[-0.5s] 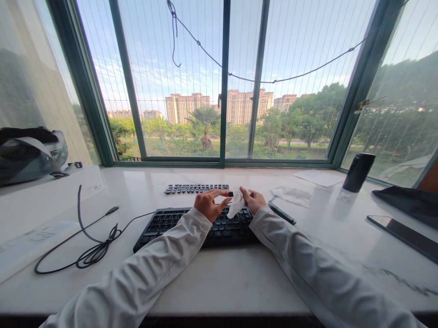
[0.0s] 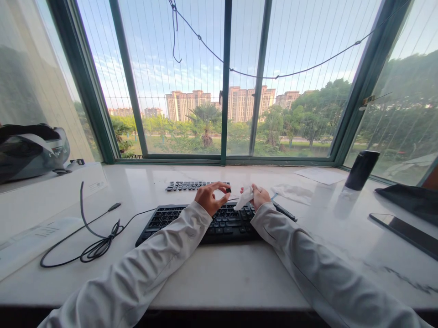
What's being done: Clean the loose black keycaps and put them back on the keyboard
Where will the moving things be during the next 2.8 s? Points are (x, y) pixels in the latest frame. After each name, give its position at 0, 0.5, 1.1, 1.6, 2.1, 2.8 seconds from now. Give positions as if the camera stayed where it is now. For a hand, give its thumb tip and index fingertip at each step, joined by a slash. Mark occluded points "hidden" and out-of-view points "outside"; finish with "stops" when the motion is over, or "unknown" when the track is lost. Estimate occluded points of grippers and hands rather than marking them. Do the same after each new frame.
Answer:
white cleaning wipe: (244, 198) (235, 207) (230, 214) (229, 215) stops
left hand: (229, 193)/(230, 187) (216, 217)/(217, 210) (213, 219)/(213, 214) (216, 218)/(215, 216) (216, 217)/(215, 215) (216, 220)/(210, 212)
right hand: (250, 184)/(247, 186) (233, 203)/(225, 204) (229, 211)/(222, 213) stops

